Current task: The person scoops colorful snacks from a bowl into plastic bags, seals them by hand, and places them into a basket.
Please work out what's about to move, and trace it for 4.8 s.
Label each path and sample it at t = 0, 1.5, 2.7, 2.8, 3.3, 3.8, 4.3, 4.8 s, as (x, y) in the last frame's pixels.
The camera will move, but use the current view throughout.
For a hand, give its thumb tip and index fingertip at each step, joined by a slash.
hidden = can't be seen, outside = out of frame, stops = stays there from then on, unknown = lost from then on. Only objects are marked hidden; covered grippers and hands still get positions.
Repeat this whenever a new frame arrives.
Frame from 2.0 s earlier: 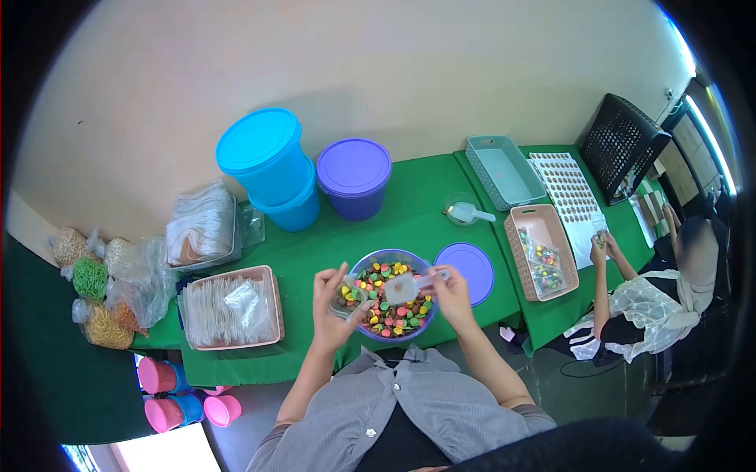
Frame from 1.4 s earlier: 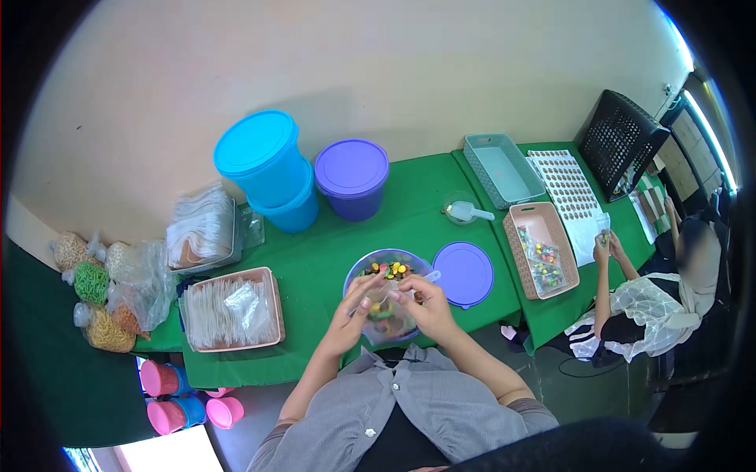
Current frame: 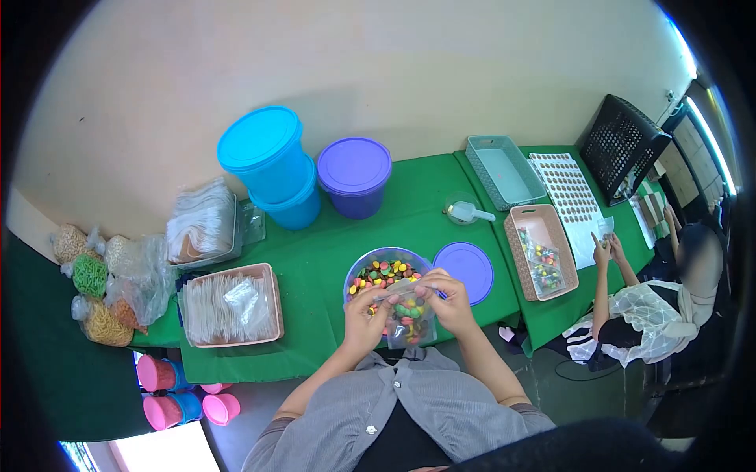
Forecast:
clear plastic bag: (409, 314) (538, 265) stops
clear plastic bag: hidden (248, 304) (402, 299) (400, 303) (372, 316) (365, 315) (360, 284) (352, 287)
left hand: (394, 297)/(395, 295) (263, 314)/(257, 311) (369, 318)/(370, 309) (371, 318)/(370, 311) (392, 328)/(385, 319) (407, 330)/(402, 323) (396, 316)/(392, 309) (407, 330)/(404, 308)
right hand: (417, 292)/(413, 287) (508, 266)/(527, 255) (432, 283)/(426, 284) (436, 282)/(431, 276) (385, 335)/(388, 311) (406, 325)/(396, 311) (405, 310)/(405, 295) (406, 305)/(407, 304)

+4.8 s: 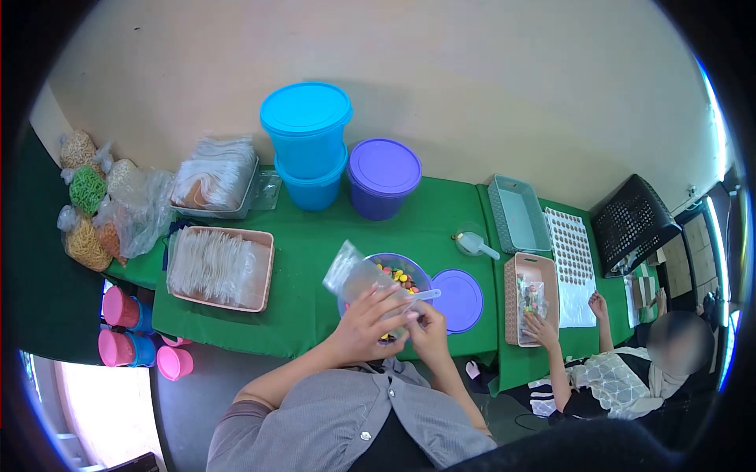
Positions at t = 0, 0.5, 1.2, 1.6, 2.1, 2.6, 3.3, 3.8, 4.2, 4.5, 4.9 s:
translucent plastic scoop: (419, 297) (419, 297) (419, 297) (419, 297) (419, 297) (419, 297) (403, 300) (396, 288) (378, 275) (380, 282) (380, 289)
clear plastic bag: (361, 280) (388, 321) (369, 318) (361, 311) (367, 329) (369, 313) (318, 271) (341, 278) stops
left hand: (405, 336)/(413, 312) (390, 329)/(405, 314) (369, 310)/(360, 291) (350, 311)/(342, 279) (380, 329)/(367, 306) (378, 322)/(361, 280) (337, 265)/(312, 252) (356, 279)/(337, 263) stops
right hand: (406, 313)/(407, 312) (407, 321)/(412, 322) (368, 355)/(378, 299) (392, 323)/(385, 306) (381, 305)/(366, 308) (369, 338)/(371, 308) (420, 310)/(421, 294) (407, 298)/(411, 288) (393, 270)/(392, 267) (397, 278)/(397, 276) (397, 285)/(395, 284)

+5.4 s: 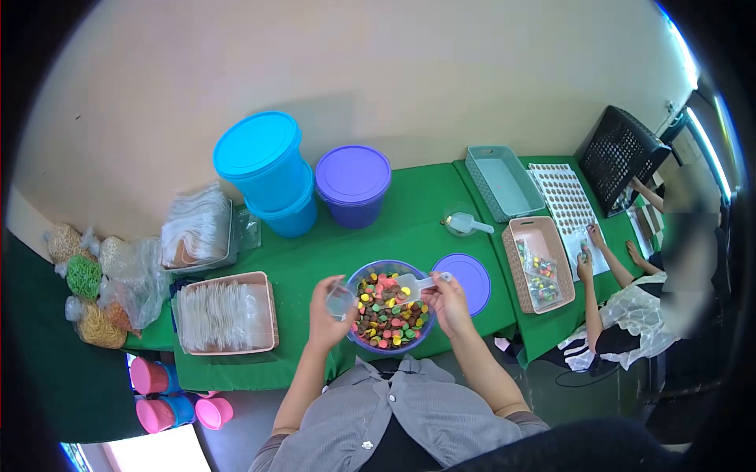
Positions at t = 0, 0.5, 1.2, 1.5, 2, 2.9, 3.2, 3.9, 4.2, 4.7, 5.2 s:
translucent plastic scoop: (411, 288) (417, 299) (399, 304) (391, 307) (387, 308) (381, 302) (381, 298) (396, 293) (414, 285) (421, 284) (395, 298)
clear plastic bag: (340, 301) (368, 310) (348, 302) (341, 302) (329, 303) (331, 307) (330, 307) (326, 302) (349, 302) (324, 300) (362, 317)
left hand: (351, 301)/(332, 279) (398, 325)/(395, 289) (365, 308)/(360, 289) (356, 307)/(347, 285) (346, 305)/(335, 285) (348, 307)/(334, 289) (346, 310)/(332, 292) (339, 302)/(325, 285) (367, 310)/(359, 281) (345, 299)/(312, 281) (343, 311)/(340, 299)
right hand: (437, 276)/(432, 275) (435, 281)/(435, 281) (407, 290)/(406, 294) (403, 292)/(400, 299) (398, 293)/(393, 300) (391, 289)/(387, 297) (392, 290)/(385, 297) (420, 284)/(409, 294) (443, 277)/(433, 294) (435, 287)/(435, 287) (416, 301)/(422, 281)

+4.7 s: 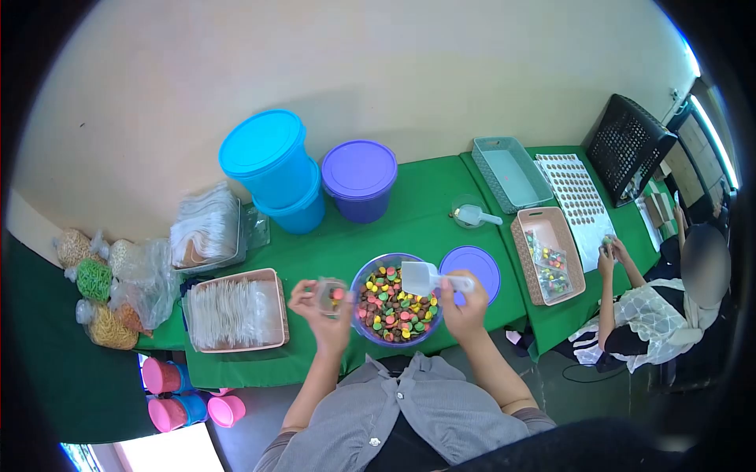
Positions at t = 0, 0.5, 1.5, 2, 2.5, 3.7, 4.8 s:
translucent plastic scoop: (428, 280) (403, 292) stops
clear plastic bag: (330, 297) (369, 314) (542, 235) (553, 265) stops
clear plastic bag: hidden hidden (257, 308) (257, 313) (367, 256) (386, 314) (396, 322)
left hand: (352, 296)/(318, 279) (350, 308)/(347, 296) (267, 324)/(251, 319) (255, 328)/(246, 325) (343, 284)/(348, 274) (389, 331)/(386, 329) (403, 328)/(395, 307)
right hand: (441, 283)/(442, 283) (422, 298)/(428, 277) (560, 220)/(557, 218) (541, 252)/(548, 248) (442, 270)/(436, 255) (398, 318)/(397, 310) (411, 319)/(414, 316)

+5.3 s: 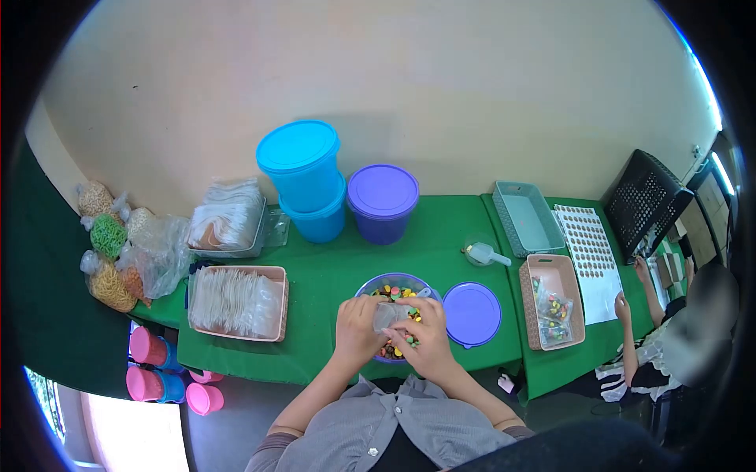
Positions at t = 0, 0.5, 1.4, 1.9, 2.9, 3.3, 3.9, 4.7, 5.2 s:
translucent plastic scoop: (409, 303) (409, 303) (409, 303) (409, 303) (399, 286) (390, 291) (404, 302) (387, 309) (394, 304)
clear plastic bag: (391, 316) (369, 315) (371, 345) (356, 339) (351, 300) (348, 299) (348, 300) (347, 300) (339, 300)
left hand: (392, 326)/(385, 302) (391, 324)/(370, 302) (390, 347)/(368, 328) (382, 347)/(354, 317) (361, 297)/(349, 283) (359, 299)/(349, 285) (358, 301)/(348, 286) (356, 302)/(345, 286) (349, 296)/(334, 284)
right hand: (390, 336)/(395, 328) (416, 291)/(407, 284) (378, 315)/(365, 319) (377, 350)/(367, 311) (409, 291)/(407, 282) (397, 300)/(393, 294) (409, 291)/(410, 293) (401, 297)/(399, 298) (414, 300)/(412, 297)

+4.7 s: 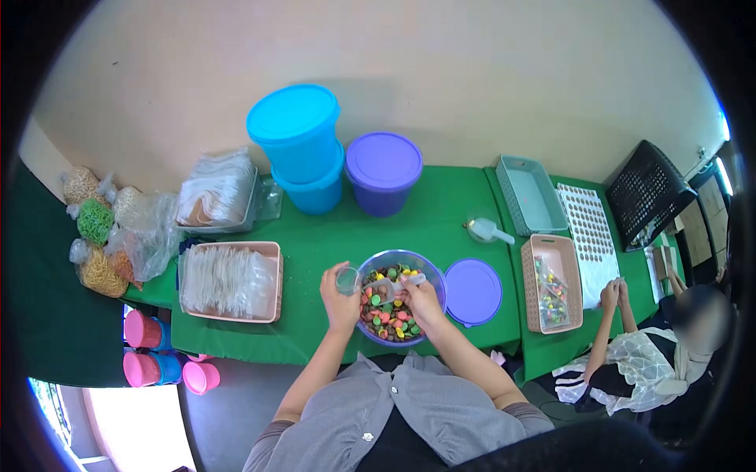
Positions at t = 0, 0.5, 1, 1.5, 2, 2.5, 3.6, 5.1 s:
translucent plastic scoop: (389, 289) (397, 285) (398, 282) (404, 283) (422, 293) (442, 271) (400, 291) (424, 294)
clear plastic bag: (347, 281) (340, 284) (330, 301) (332, 312) (361, 308) (373, 297) (342, 287) (365, 301)
left hand: (357, 283)/(345, 266) (351, 279)/(334, 266) (344, 295)/(323, 283) (345, 308)/(323, 294) (395, 314)/(397, 283) (392, 303)/(388, 277) (358, 281)/(345, 266) (397, 318)/(401, 279)
right hand: (403, 277)/(401, 278) (418, 281)/(416, 278) (420, 273)/(417, 272) (431, 269)/(423, 271) (451, 274)/(444, 278) (457, 256)/(453, 267) (407, 278)/(404, 282) (452, 276)/(442, 285)

